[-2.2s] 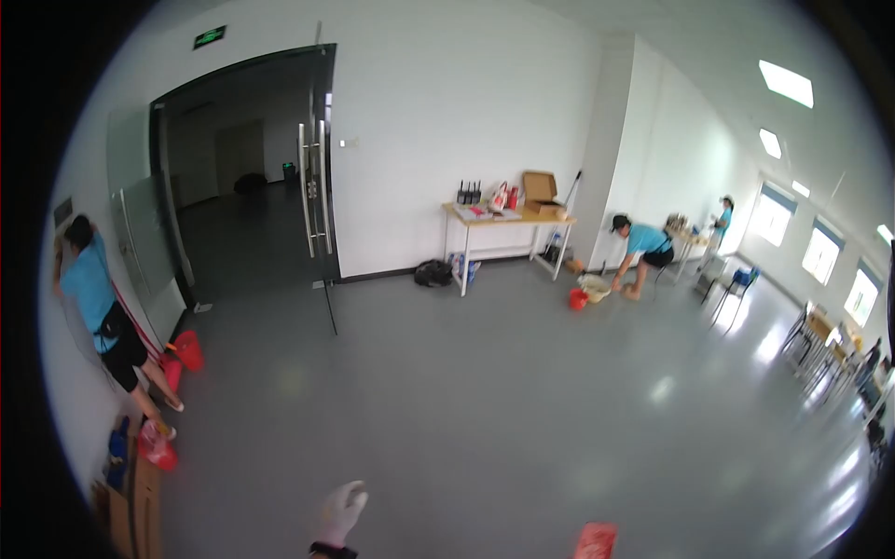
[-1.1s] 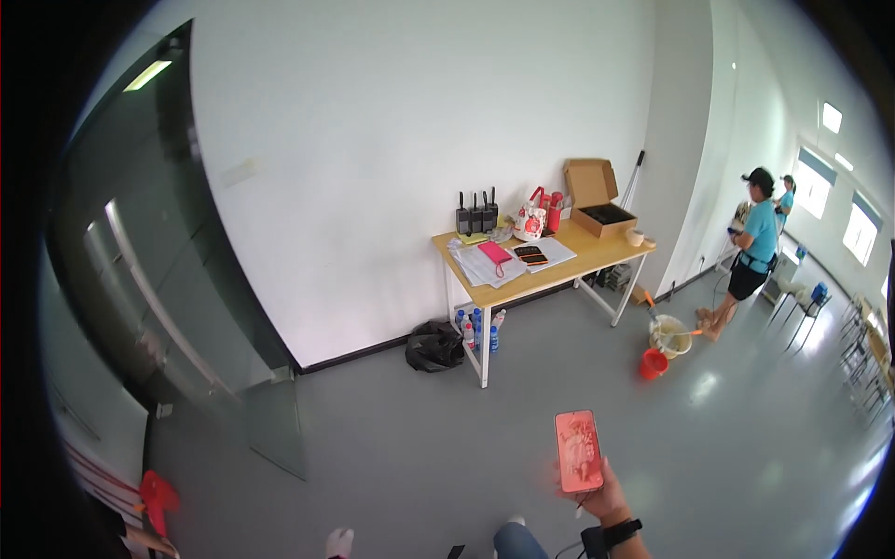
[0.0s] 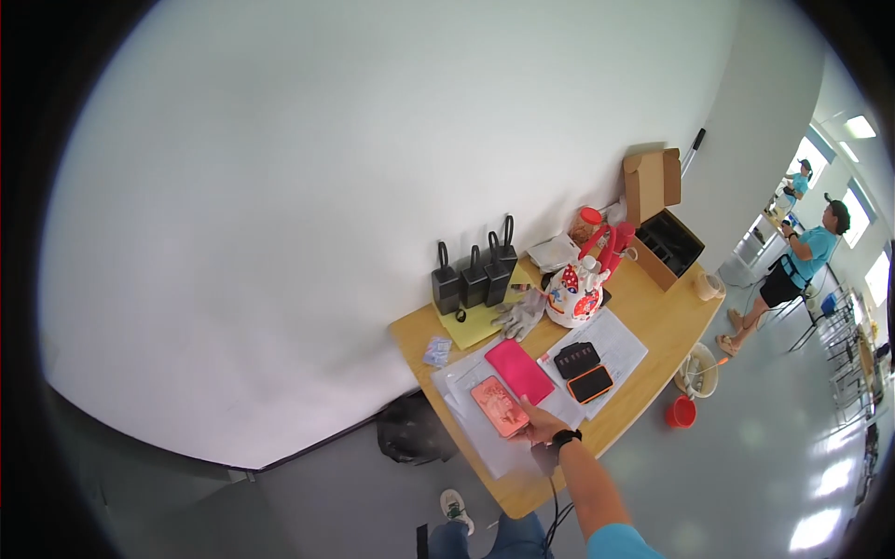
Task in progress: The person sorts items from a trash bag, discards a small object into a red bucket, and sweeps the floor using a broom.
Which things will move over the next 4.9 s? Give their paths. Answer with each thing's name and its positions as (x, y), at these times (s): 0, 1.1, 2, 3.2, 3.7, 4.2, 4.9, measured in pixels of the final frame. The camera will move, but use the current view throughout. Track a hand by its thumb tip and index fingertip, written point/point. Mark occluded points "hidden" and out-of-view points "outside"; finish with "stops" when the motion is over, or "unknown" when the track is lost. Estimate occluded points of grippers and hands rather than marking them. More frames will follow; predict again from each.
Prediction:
left hand: outside (389, 551)/(377, 542) (460, 557)/(458, 553) outside/(475, 555) outside/(498, 557) (539, 556)/(538, 547) (571, 510)/(563, 505)
right hand: (520, 397)/(501, 414) (524, 322)/(526, 317) (444, 523)/(430, 515) (473, 555)/(473, 548) outside/(478, 555) (501, 542)/(504, 533) (523, 452)/(522, 436)

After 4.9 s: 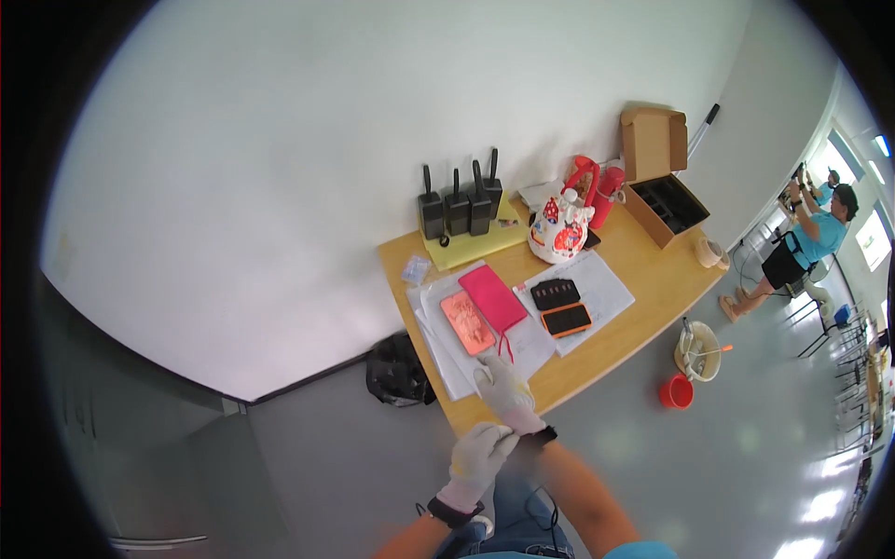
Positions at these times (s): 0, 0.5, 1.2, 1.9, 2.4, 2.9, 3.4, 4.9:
black trash bag: (399, 370) (399, 370) (399, 370) (399, 370) (399, 370) (399, 370) (399, 370) (380, 365)
small dark packet: (506, 222) (506, 222) (508, 229) (519, 269) (428, 321) hidden hidden hidden
left hand: (517, 441)/(509, 433) (455, 375)/(454, 369) (400, 363)/(401, 359) (406, 303)/(395, 289) (412, 350)/(416, 341) (340, 389)/(356, 386) (349, 417)/(358, 416) (349, 379)/(346, 373)
right hand: (480, 374)/(483, 359) (496, 279)/(497, 275) (505, 250)/(510, 242) (519, 290)/(520, 286) (439, 347)/(438, 349) (352, 397)/(357, 374) (405, 423)/(421, 424) (434, 359)/(437, 361)

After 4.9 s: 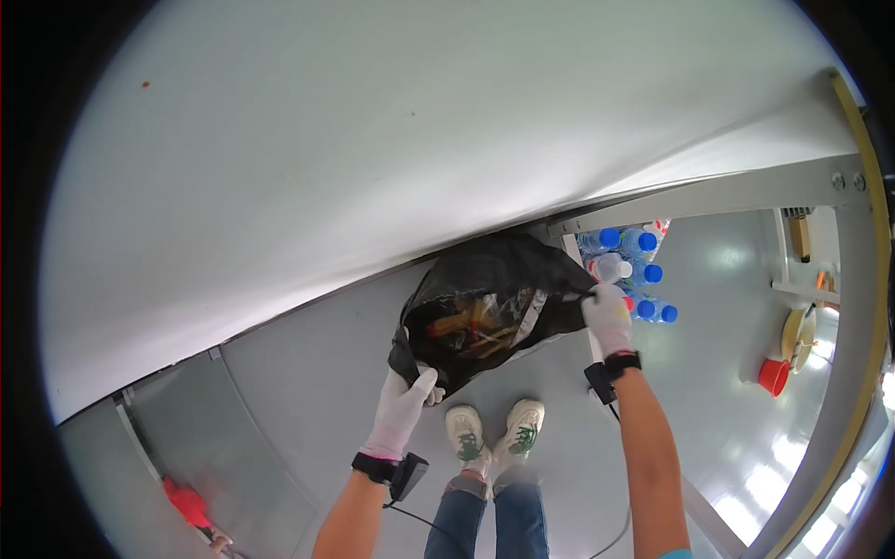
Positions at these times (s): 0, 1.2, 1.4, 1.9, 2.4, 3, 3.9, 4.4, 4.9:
crumpled clear plastic wrapper: hidden hidden hidden hidden hidden (446, 313) (506, 412) (444, 402) (493, 435)
left hand: (427, 374)/(406, 338) (425, 357)/(418, 336) (424, 352)/(418, 337) (511, 340)/(511, 320) (464, 304)/(454, 290) (398, 320)/(411, 300) (516, 428)/(508, 406) (462, 404)/(460, 389) (490, 428)/(493, 408)
right hand: (593, 297)/(595, 299) (583, 299)/(612, 273) (596, 276)/(613, 262) (573, 302)/(573, 294) (580, 319)/(578, 296) (569, 322)/(570, 303) (524, 422)/(511, 409) (473, 346)/(470, 332) (557, 396)/(571, 372)

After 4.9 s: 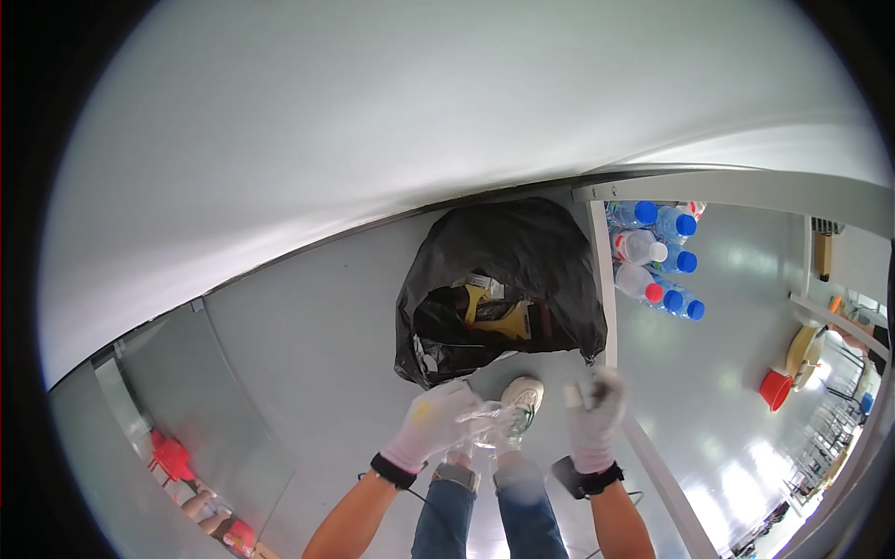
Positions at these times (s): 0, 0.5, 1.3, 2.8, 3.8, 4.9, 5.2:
black trash bag: (499, 289) (513, 296) (509, 292) hidden outside outside outside
crumpled clear plastic wrapper: (485, 426) (437, 424) (434, 375) hidden hidden outside outside
left hand: (483, 418)/(488, 395) (434, 404)/(430, 388) (414, 352)/(424, 347) unknown
right hand: (564, 389)/(584, 363) (604, 333)/(607, 332) (608, 330)/(607, 315) unknown

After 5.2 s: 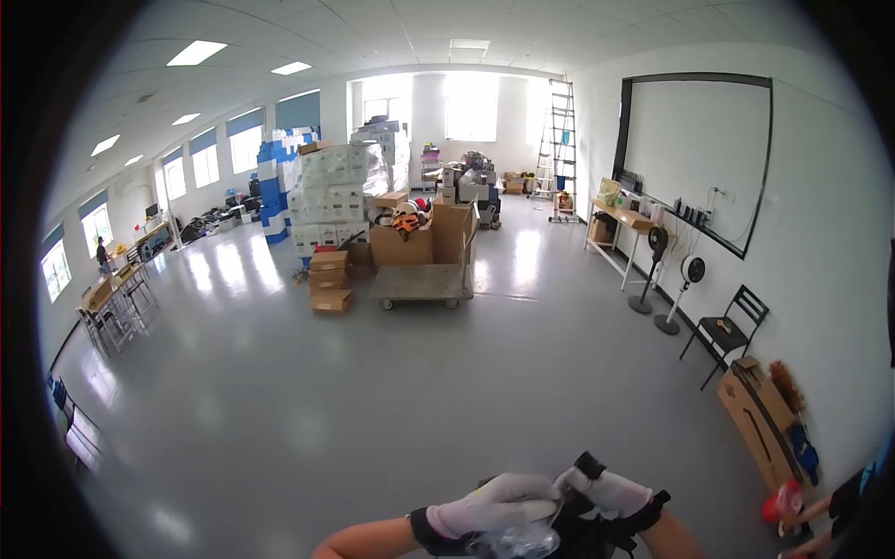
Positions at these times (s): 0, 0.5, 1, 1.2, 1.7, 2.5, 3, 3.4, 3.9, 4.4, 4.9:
black trash bag: (580, 531) (567, 322) (531, 230) (545, 218) (541, 196) (535, 174) (530, 174) (532, 169) (528, 178) (530, 173) (507, 163)
crumpled clear plastic wrapper: (515, 539) (532, 321) (531, 241) (529, 223) (533, 195) (519, 172) (521, 173) (526, 166) (517, 167) (509, 170) (506, 161)
left hand: (547, 510)/(555, 509) (540, 299)/(545, 301) (533, 240)/(537, 231) (538, 216)/(543, 217) (539, 188)/(545, 191) (517, 167)/(516, 170) (518, 169)/(518, 170) (527, 163)/(527, 165) (514, 164)/(516, 166) (506, 170)/(507, 171) (504, 161)/(503, 161)
right hand: (560, 476)/(553, 498) (556, 303)/(556, 321) (552, 235)/(549, 232) (546, 216)/(545, 211) (544, 197)/(544, 194) (549, 179)/(551, 179) (547, 178)/(548, 179) (534, 169)/(533, 171) (539, 173)/(538, 174) (534, 169)/(534, 170) (507, 161)/(507, 161)

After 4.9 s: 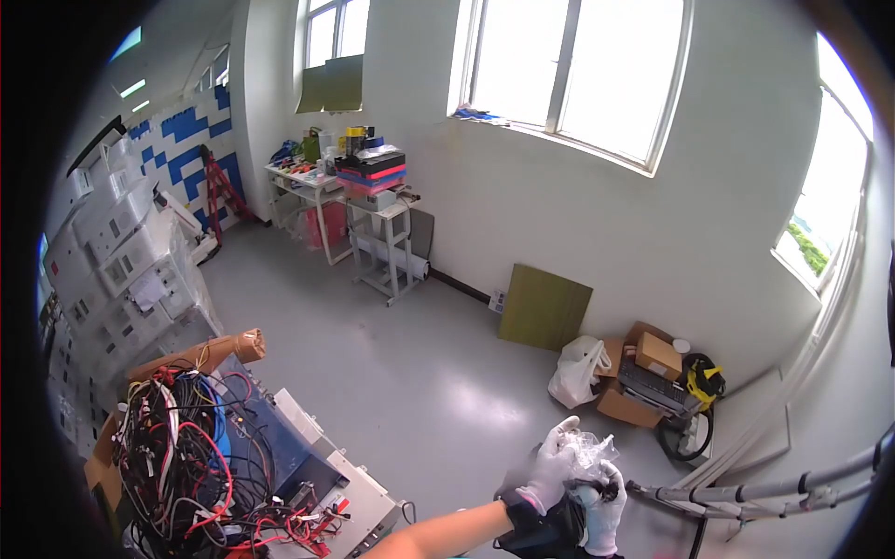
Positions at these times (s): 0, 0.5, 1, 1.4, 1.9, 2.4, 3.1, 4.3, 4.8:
black trash bag: (552, 524) (513, 314) (413, 269) (340, 219) (292, 202) (252, 207) (286, 225) (305, 232) hidden
crumpled clear plastic wrapper: (589, 451) (480, 296) (365, 262) (318, 260) hidden hidden hidden hidden hidden
left hand: (576, 443)/(573, 419) (476, 294)/(479, 291) (356, 257)/(353, 255) (318, 256)/(320, 255) (290, 226)/(290, 226) (253, 216)/(255, 214) (230, 226)/(230, 229) (240, 219)/(242, 220) (297, 209)/(298, 212)
right hand: (577, 486)/(597, 464) (484, 307)/(482, 288) (418, 255)/(415, 249) (352, 210)/(352, 210) (288, 199)/(285, 196) (259, 216)/(260, 214) (284, 233)/(288, 236) (285, 255)/(287, 263) (231, 298)/(231, 305)

